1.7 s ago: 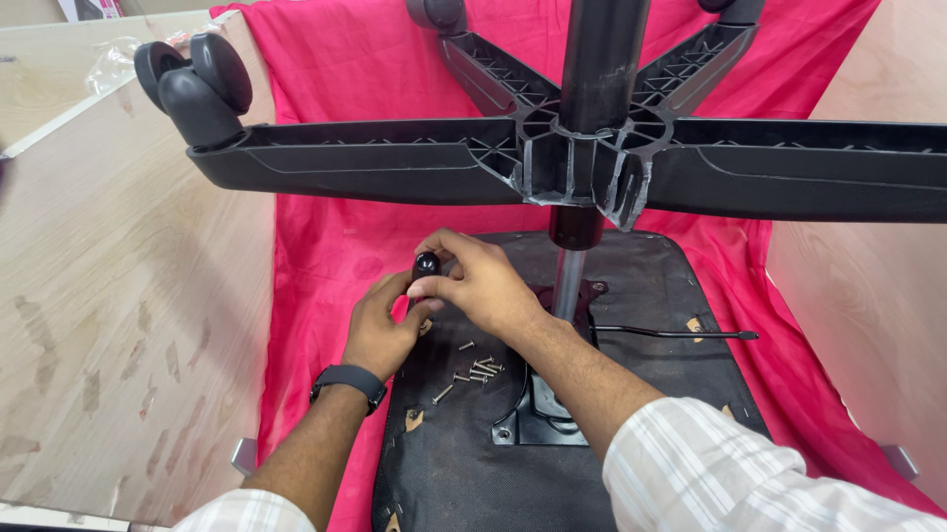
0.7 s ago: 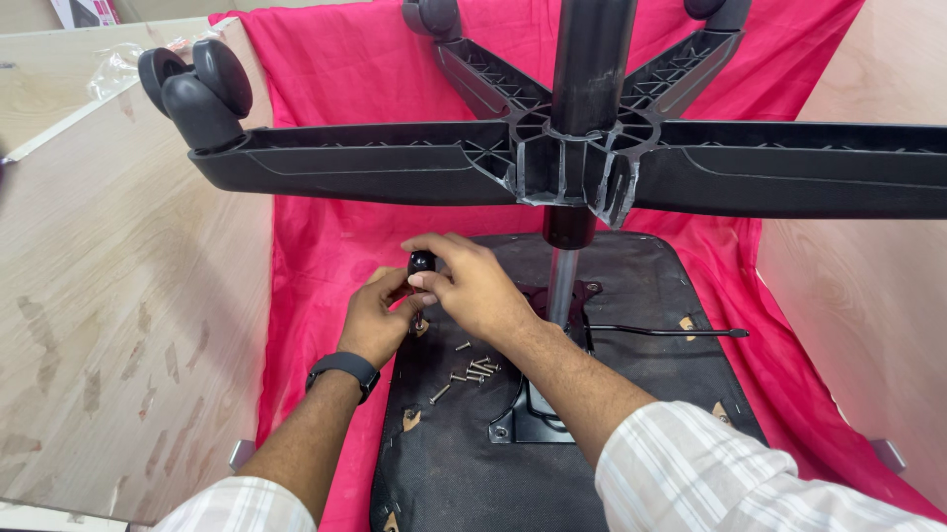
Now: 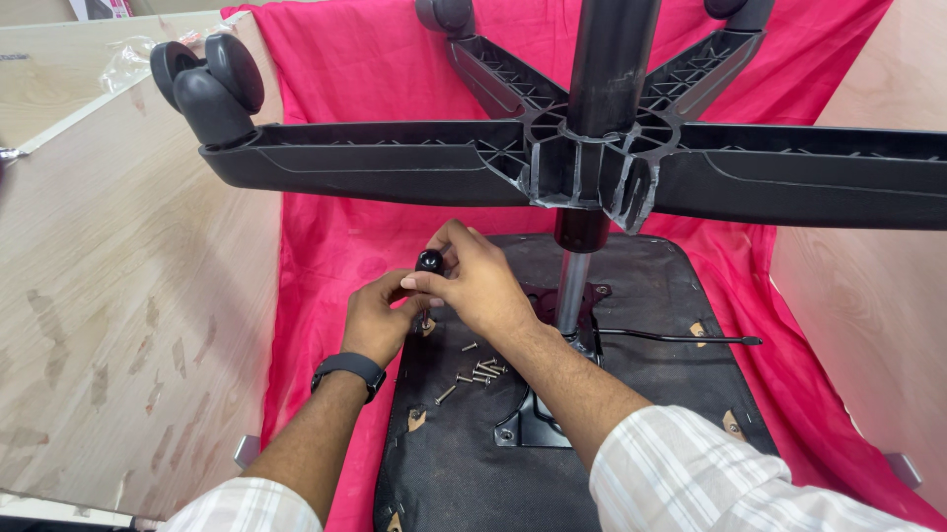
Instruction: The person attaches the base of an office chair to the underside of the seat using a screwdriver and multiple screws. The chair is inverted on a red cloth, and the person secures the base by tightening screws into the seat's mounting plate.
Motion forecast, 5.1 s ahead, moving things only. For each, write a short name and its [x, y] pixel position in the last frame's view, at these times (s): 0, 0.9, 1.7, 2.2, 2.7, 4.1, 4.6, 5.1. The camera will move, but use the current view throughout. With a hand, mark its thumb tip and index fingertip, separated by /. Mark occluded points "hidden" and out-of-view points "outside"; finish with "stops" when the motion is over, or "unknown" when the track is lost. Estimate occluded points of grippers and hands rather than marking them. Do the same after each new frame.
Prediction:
black-handled screwdriver: [429, 273] [430, 269] [458, 263] [450, 258] [409, 266] [425, 271] [433, 272] [424, 272]
right hand: [407, 281]/[433, 255] [412, 278]/[424, 247] [435, 273]/[472, 259] [418, 257]/[455, 239] [400, 273]/[399, 237] [400, 279]/[430, 253] [403, 283]/[446, 256] [398, 286]/[437, 255]

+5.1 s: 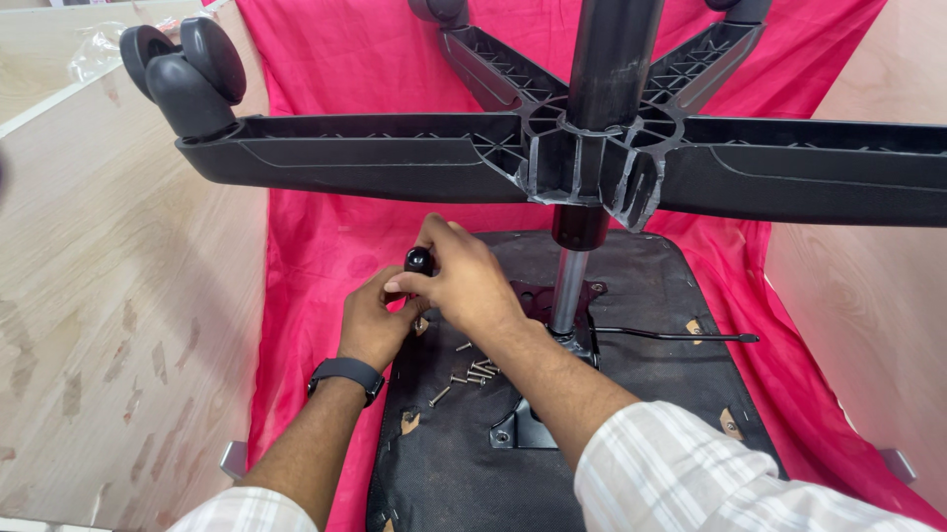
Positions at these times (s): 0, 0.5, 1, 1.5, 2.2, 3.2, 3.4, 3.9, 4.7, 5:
left hand: [427, 301]/[422, 277] [420, 296]/[426, 282] [423, 297]/[429, 290] [417, 296]/[421, 294] [420, 306]/[429, 294] [419, 309]/[418, 315] [424, 300]/[424, 307] [436, 290]/[429, 282] [437, 293]/[431, 276] [422, 286]/[413, 264]
right hand: [392, 286]/[433, 255] [400, 280]/[386, 248] [395, 278]/[408, 241] [392, 285]/[375, 250] [407, 302]/[398, 257] [389, 285]/[407, 252] [404, 278]/[400, 243] [421, 281]/[410, 257] [423, 288]/[426, 255] [415, 282]/[414, 251]

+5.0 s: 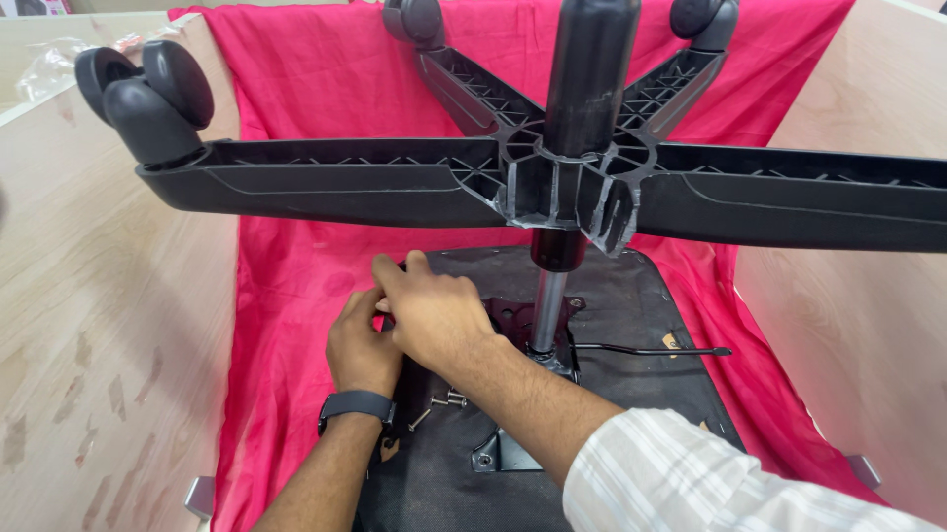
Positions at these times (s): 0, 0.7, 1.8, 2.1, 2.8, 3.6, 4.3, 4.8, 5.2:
black-handled screwdriver: [403, 301] [411, 301] [393, 306] [392, 306] [388, 312] [377, 310] [376, 324] [390, 322] [388, 316]
left hand: [397, 311]/[387, 288] [412, 313]/[407, 297] [405, 327]/[386, 293] [400, 328]/[391, 315] [398, 324]/[394, 321] [380, 327]/[381, 323] [393, 332]/[386, 321] [404, 332]/[398, 320] [391, 337]/[393, 314]
right hand: [389, 309]/[388, 277] [401, 309]/[396, 263] [389, 323]/[365, 269] [376, 320]/[354, 274] [385, 335]/[391, 296] [373, 324]/[382, 291] [381, 340]/[363, 305] [405, 339]/[392, 304] [375, 341]/[392, 292]

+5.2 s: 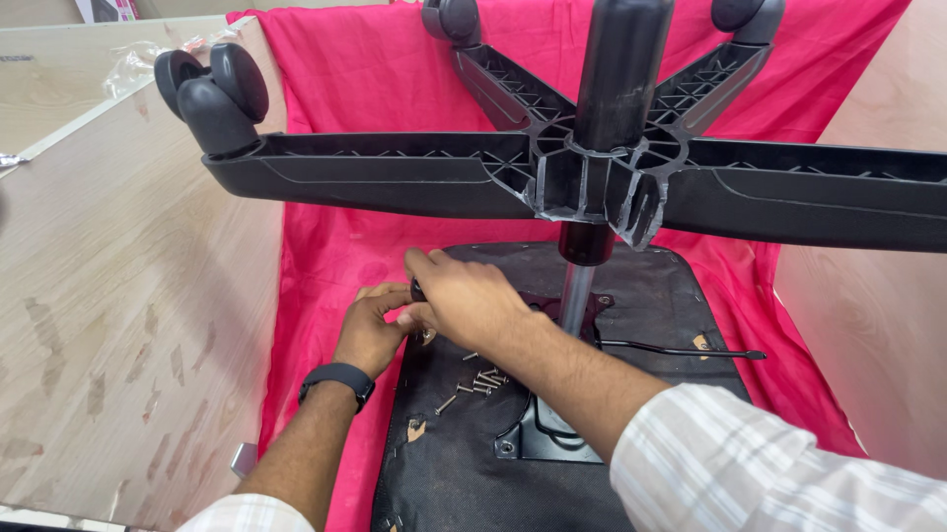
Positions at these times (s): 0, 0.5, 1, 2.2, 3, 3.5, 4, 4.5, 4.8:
left hand: [420, 318]/[424, 296] [424, 327]/[408, 290] [417, 321]/[417, 306] [443, 321]/[430, 303] [421, 318]/[427, 309] [441, 327]/[424, 306] [397, 326]/[422, 308] stops
right hand: [406, 319]/[424, 273] [417, 323]/[419, 294] [404, 311]/[432, 288] [418, 325]/[421, 300] [418, 303]/[436, 282] [422, 327]/[424, 304] [433, 329]/[425, 311] [424, 320]/[422, 311] [416, 308]/[433, 295]

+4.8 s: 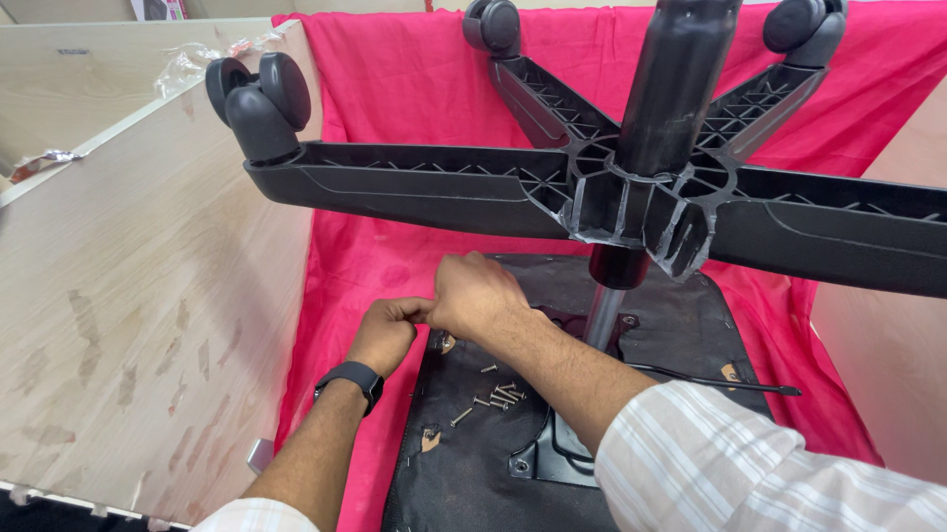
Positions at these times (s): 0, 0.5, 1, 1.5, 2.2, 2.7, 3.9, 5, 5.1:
black-handled screwdriver: hidden hidden hidden hidden [447, 314] [449, 321] [626, 387] [614, 369] [611, 371]
left hand: [409, 331]/[439, 307] [444, 334]/[440, 305] [440, 326]/[440, 311] [434, 325]/[440, 308] [446, 380]/[426, 347] [447, 385]/[423, 346] [496, 375]/[499, 361] [468, 366]/[470, 361] [473, 357]/[473, 350]
right hand: [434, 320]/[453, 309] [431, 321]/[438, 276] [445, 325]/[448, 311] [432, 310]/[441, 303] [464, 316]/[458, 306] [458, 307]/[463, 297] [639, 438]/[646, 414] [617, 409]/[636, 398] [616, 410]/[634, 401]

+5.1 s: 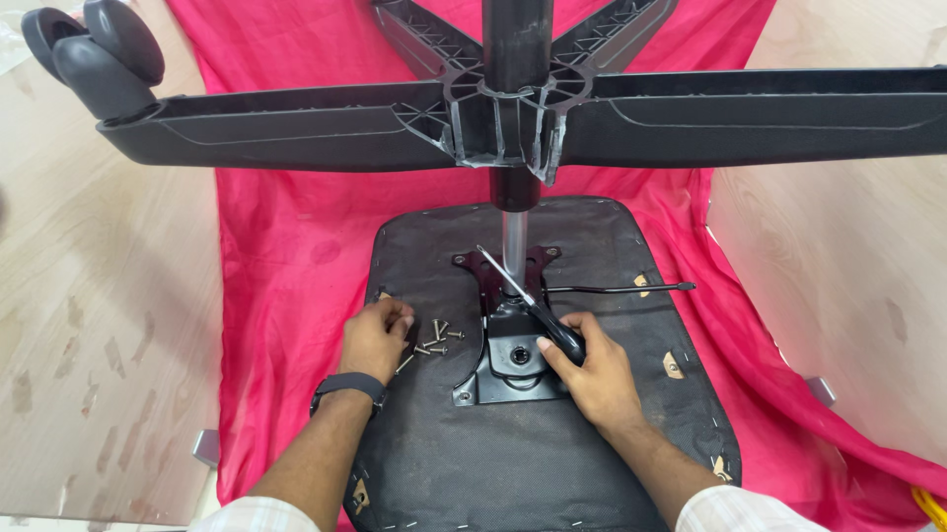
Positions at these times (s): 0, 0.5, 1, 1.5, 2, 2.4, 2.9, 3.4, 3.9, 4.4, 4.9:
black-handled screwdriver: [537, 309] [540, 318] [540, 314] [540, 317] [538, 318] [512, 344] [514, 344] [510, 326] [495, 277] [538, 345] [571, 374]
silver screw: hidden [470, 391] [439, 368] [440, 329] [462, 352] [462, 388] [463, 394] stops
left hand: [408, 318]/[408, 312] [470, 395]/[473, 381] [441, 377]/[439, 361] [438, 329]/[421, 315] [460, 355]/[456, 338] [465, 392]/[458, 382] [474, 400]/[463, 392] [471, 402]/[462, 393] [468, 408]/[464, 396] [467, 407]/[469, 396] [477, 409]/[457, 405]
right hand: [544, 344]/[562, 334] [547, 347]/[569, 335] [548, 348]/[568, 337] [548, 348]/[570, 336] [545, 349]/[566, 335] [527, 377]/[543, 355] [529, 376]/[544, 354] [522, 366]/[541, 331] [507, 302]/[531, 276] [589, 304]/[584, 314] [590, 309]/[591, 324]

